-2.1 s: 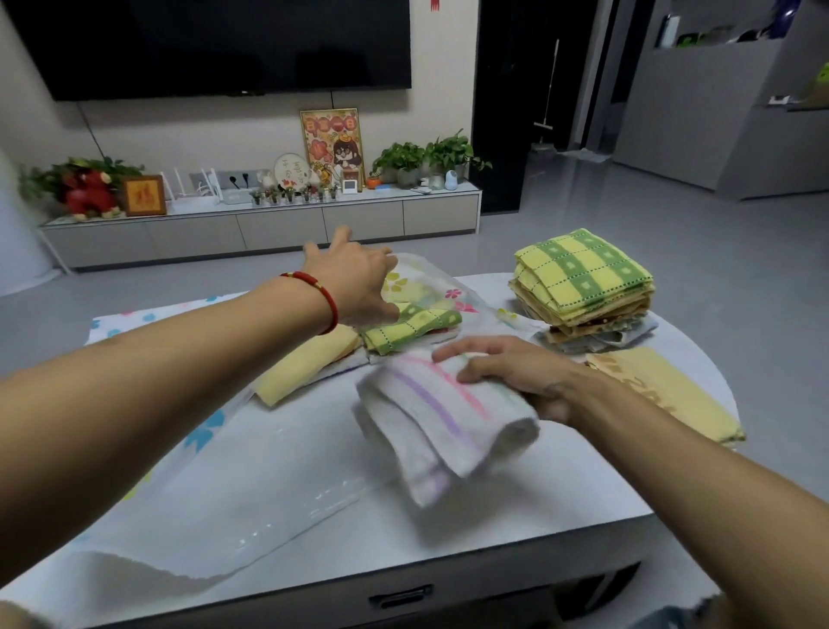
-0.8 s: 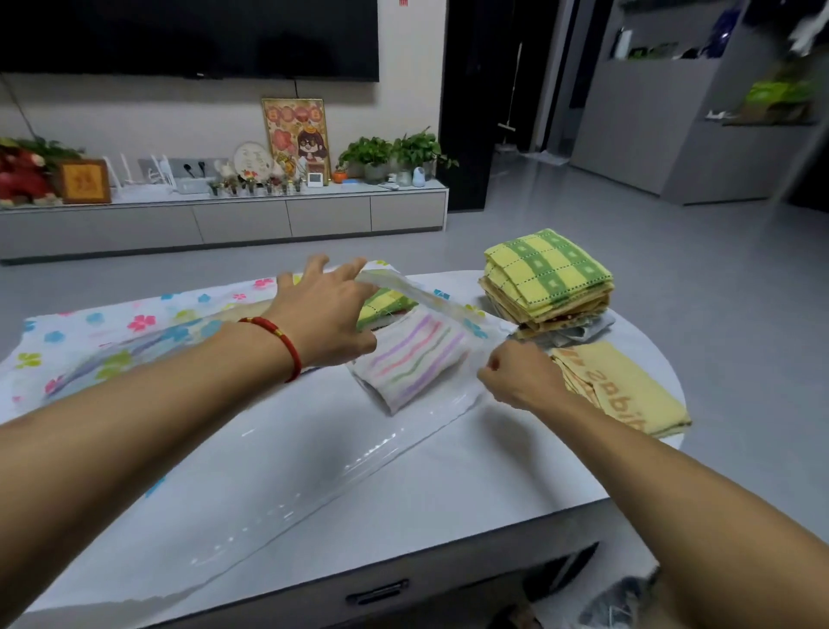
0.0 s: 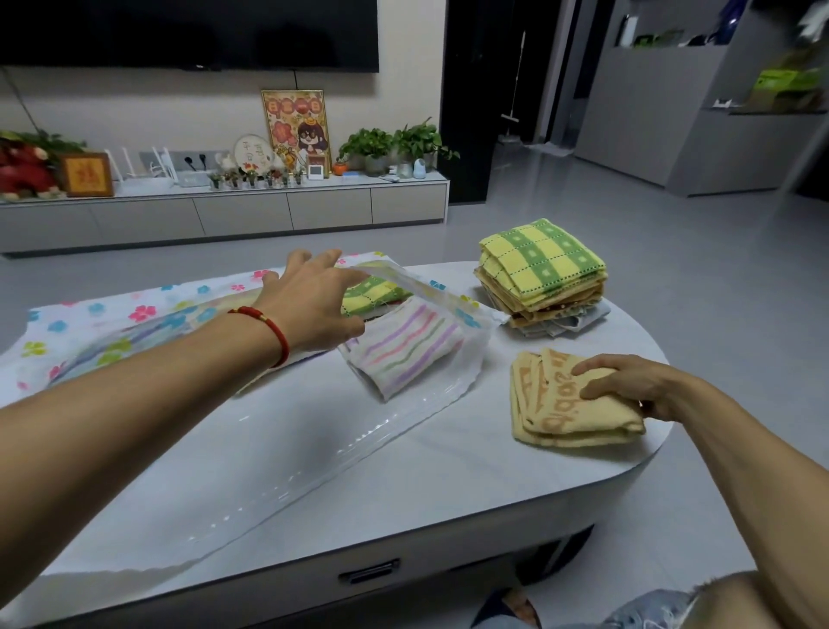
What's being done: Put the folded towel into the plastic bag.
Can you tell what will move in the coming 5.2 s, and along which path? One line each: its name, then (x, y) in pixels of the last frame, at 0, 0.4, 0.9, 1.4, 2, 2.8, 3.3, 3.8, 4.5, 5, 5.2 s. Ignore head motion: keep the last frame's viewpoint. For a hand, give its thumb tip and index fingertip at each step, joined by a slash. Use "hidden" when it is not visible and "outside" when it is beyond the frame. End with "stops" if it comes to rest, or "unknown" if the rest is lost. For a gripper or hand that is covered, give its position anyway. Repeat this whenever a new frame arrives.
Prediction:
clear floral plastic bag: (266, 383) (251, 395) (255, 380) (264, 374) (313, 360) (244, 383) (248, 378) (241, 374) (228, 378) (231, 373) (227, 371)
yellow lettered towel: (574, 399) (474, 464) (396, 327) (400, 338) stops
green and yellow checked towel: (541, 259) (541, 259) (541, 259) (541, 259) (527, 260) (525, 362) (350, 317) (278, 368) (279, 403) (264, 391) (273, 399)
left hand: (362, 320)/(368, 267) (360, 308)/(369, 252) (351, 300)/(364, 243) (362, 306)/(372, 254) (408, 295)/(413, 256) (331, 323)/(321, 296) (310, 277)/(299, 241) (303, 280)/(297, 244) (302, 295)/(308, 249) (298, 312)/(306, 269) (292, 313)/(306, 268)
right hand: (583, 400)/(572, 378) (475, 416)/(444, 405) (406, 341)/(406, 326) (426, 349)/(418, 336) (564, 257)/(566, 252) (531, 317)/(516, 307) (372, 327)/(372, 305) (286, 353)/(287, 324) (280, 431)/(291, 408) (286, 412)/(287, 401) (301, 431)/(299, 435)

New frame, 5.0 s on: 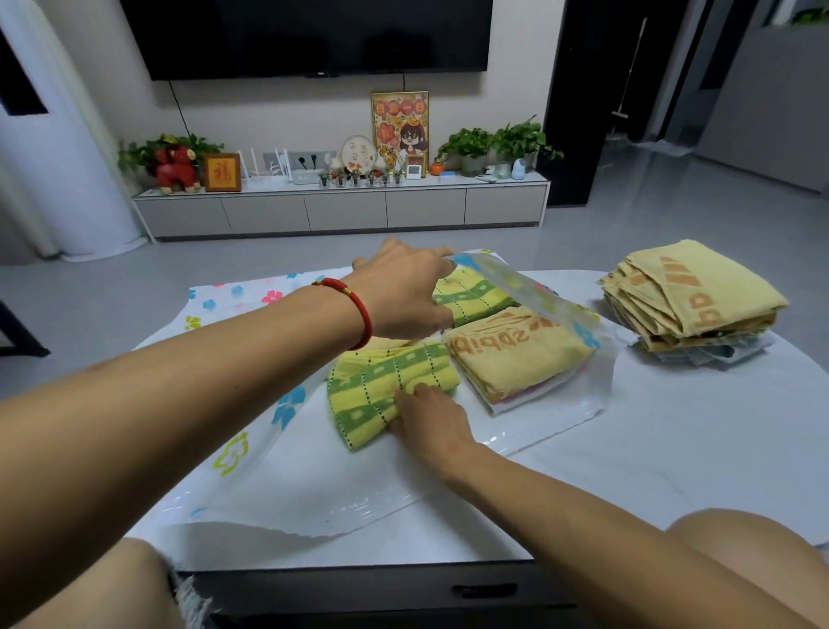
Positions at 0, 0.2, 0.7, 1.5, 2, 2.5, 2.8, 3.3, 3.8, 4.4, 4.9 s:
clear floral plastic bag: (376, 370) (372, 367) (374, 359) (402, 356) (444, 338) (386, 361) (361, 354) (369, 348) (378, 353) (444, 334) (438, 329)
green and yellow checked towel: (386, 386) (395, 397) (397, 386) (418, 416) stops
yellow lettered towel: (696, 288) (696, 288) (696, 288) (696, 288) (679, 286) (761, 362) (561, 483) (390, 375) (409, 383) stops
left hand: (446, 315)/(450, 272) (440, 317)/(450, 270) (438, 315)/(446, 266) (501, 298)/(499, 260) (512, 290)/(510, 256) (416, 341)/(397, 330) (345, 390)/(353, 319) (339, 349)/(347, 291) (408, 352)/(410, 306) (522, 323)/(514, 281) (503, 320)/(502, 281)
right hand: (405, 411)/(404, 400) (421, 432)/(416, 436) (371, 406)/(370, 370) (669, 304)/(673, 326) (713, 276)/(719, 255) (762, 322)/(728, 300) (576, 431)/(540, 406) (392, 389)/(397, 370) (485, 406)/(478, 404) (712, 276)/(714, 266) (691, 280)/(694, 254)

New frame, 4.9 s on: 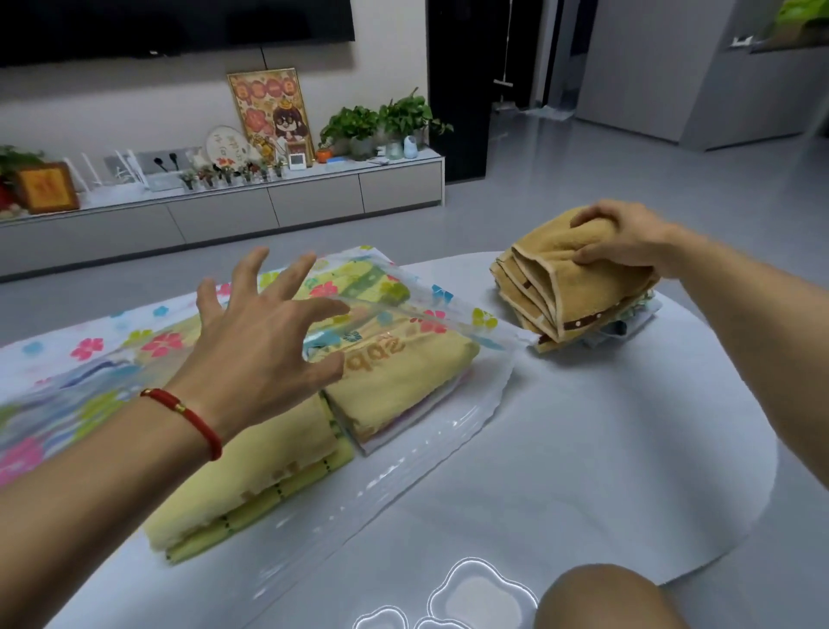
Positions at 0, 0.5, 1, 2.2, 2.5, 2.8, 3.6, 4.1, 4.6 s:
clear floral plastic bag: (259, 389) (141, 451) (104, 467) (74, 496) (130, 474) (169, 461) (280, 397) (180, 444) (154, 454)
yellow lettered towel: (246, 467) (246, 467) (246, 467) (246, 467) (220, 472) (231, 470) stops
tan towel with brown trim: (573, 275) (519, 504) (97, 509) (67, 537) (101, 579) stops
green, black and white striped towel: hidden (521, 344) (521, 344) (521, 344) (521, 344) (521, 344) (558, 287) (616, 337) outside
left hand: (350, 358)/(346, 303) (126, 482)/(125, 375) outside outside outside/(66, 476) (199, 478)/(233, 398) (370, 337)/(367, 263) (281, 413)/(292, 352) outside
right hand: (572, 259)/(571, 228) (520, 414)/(490, 359) (92, 436)/(120, 387) (80, 623)/(34, 576) (242, 542)/(201, 492) (383, 467)/(363, 465) (596, 283)/(608, 260) (626, 324)/(622, 322) (240, 568)/(167, 575)

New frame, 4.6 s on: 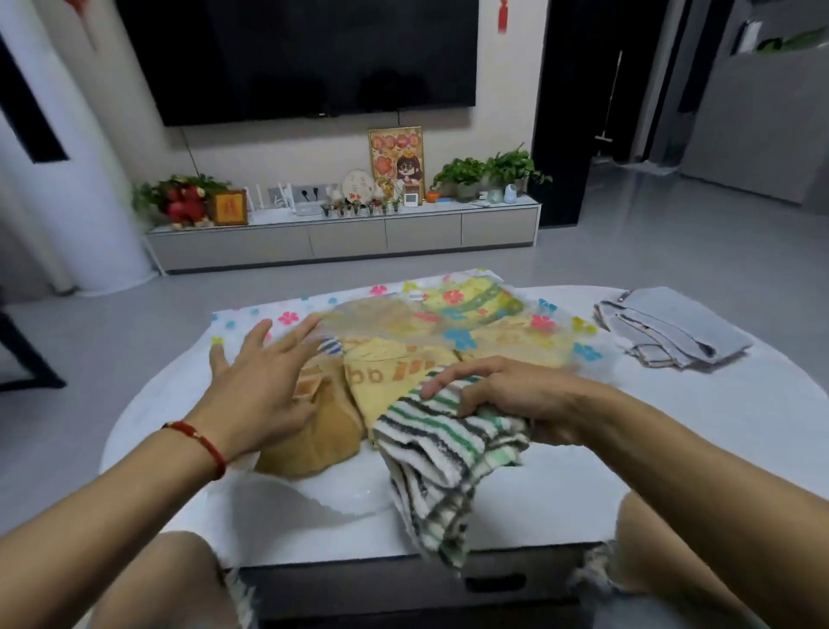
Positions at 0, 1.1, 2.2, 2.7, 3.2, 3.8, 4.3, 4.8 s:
clear floral plastic bag: (402, 357) (393, 355) (400, 358) (404, 365) (428, 348) (479, 331) (419, 349) (411, 359)
green, black and white striped towel: (440, 454) (354, 375) (321, 391) (326, 425) stops
gray towel: (676, 324) (676, 324) (676, 324) (676, 324) (676, 324) (674, 312) (762, 329) (460, 329)
left hand: (319, 398)/(331, 328) (290, 394)/(320, 321) (296, 400)/(326, 333) (424, 372)/(440, 330) (500, 345)/(505, 307) (523, 317)/(525, 279) (481, 310)/(498, 262) (478, 263)/(492, 232)
right hand: (461, 413)/(427, 406) (348, 378)/(352, 368) (305, 406)/(312, 388) (499, 398)/(492, 385) (680, 336)/(669, 334) (693, 328)/(714, 306) (740, 330)/(726, 239) (478, 339)/(486, 320)

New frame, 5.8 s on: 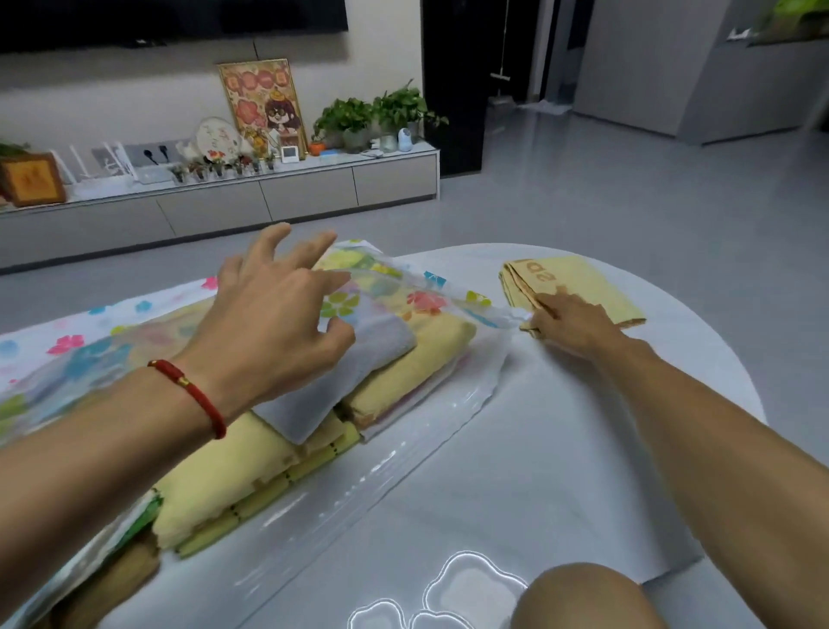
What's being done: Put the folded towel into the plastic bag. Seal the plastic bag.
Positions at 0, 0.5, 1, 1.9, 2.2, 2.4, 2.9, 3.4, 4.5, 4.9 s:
clear floral plastic bag: (259, 383) (159, 443) (109, 459) (84, 462) (83, 469) (107, 462) (171, 438) (154, 489) (225, 434) (221, 446)
yellow lettered towel: (567, 291) (582, 433) (557, 482) (101, 468) (96, 476) stops
left hand: (342, 321)/(349, 274) (286, 394)/(298, 331) (103, 481)/(129, 392) (26, 437)/(69, 343) (124, 535)/(162, 423) (178, 581)/(205, 479) outside/(198, 532) outside (566, 480)/(560, 469) (531, 487)/(532, 489)
right hand: (538, 313)/(540, 301) (584, 421)/(581, 407) (559, 416)/(540, 393) (110, 494)/(127, 419) (309, 498)/(312, 463) (320, 508)/(326, 448) (427, 540)/(421, 480) outside (569, 444)/(594, 454) (558, 430)/(577, 466)

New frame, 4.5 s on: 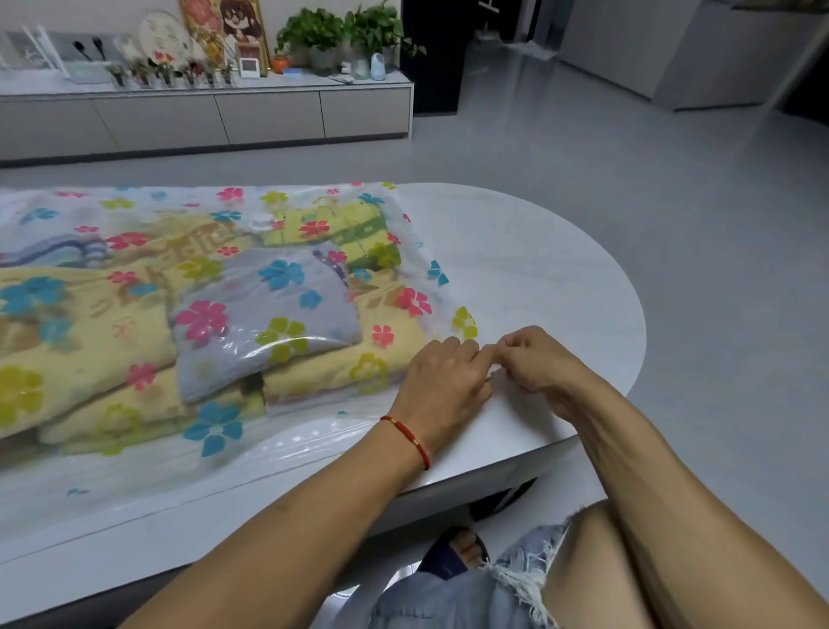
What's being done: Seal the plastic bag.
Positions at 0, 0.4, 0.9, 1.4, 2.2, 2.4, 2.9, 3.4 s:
clear floral plastic bag: (181, 324) (177, 334) (166, 336) (145, 344) (163, 342) (160, 338) (139, 341) (135, 350)
left hand: (478, 379)/(473, 368) (449, 382)/(448, 383) (385, 395)/(379, 395) (302, 422)/(298, 418) (150, 473)/(153, 462) (76, 494)/(79, 482) (49, 507)/(42, 505) outside
right hand: (486, 353)/(504, 361) (477, 340)/(489, 370) (487, 352)/(497, 369) (484, 339)/(506, 325) (375, 412)/(366, 409) (370, 410)/(372, 409) (160, 482)/(134, 475) (161, 485)/(152, 476)

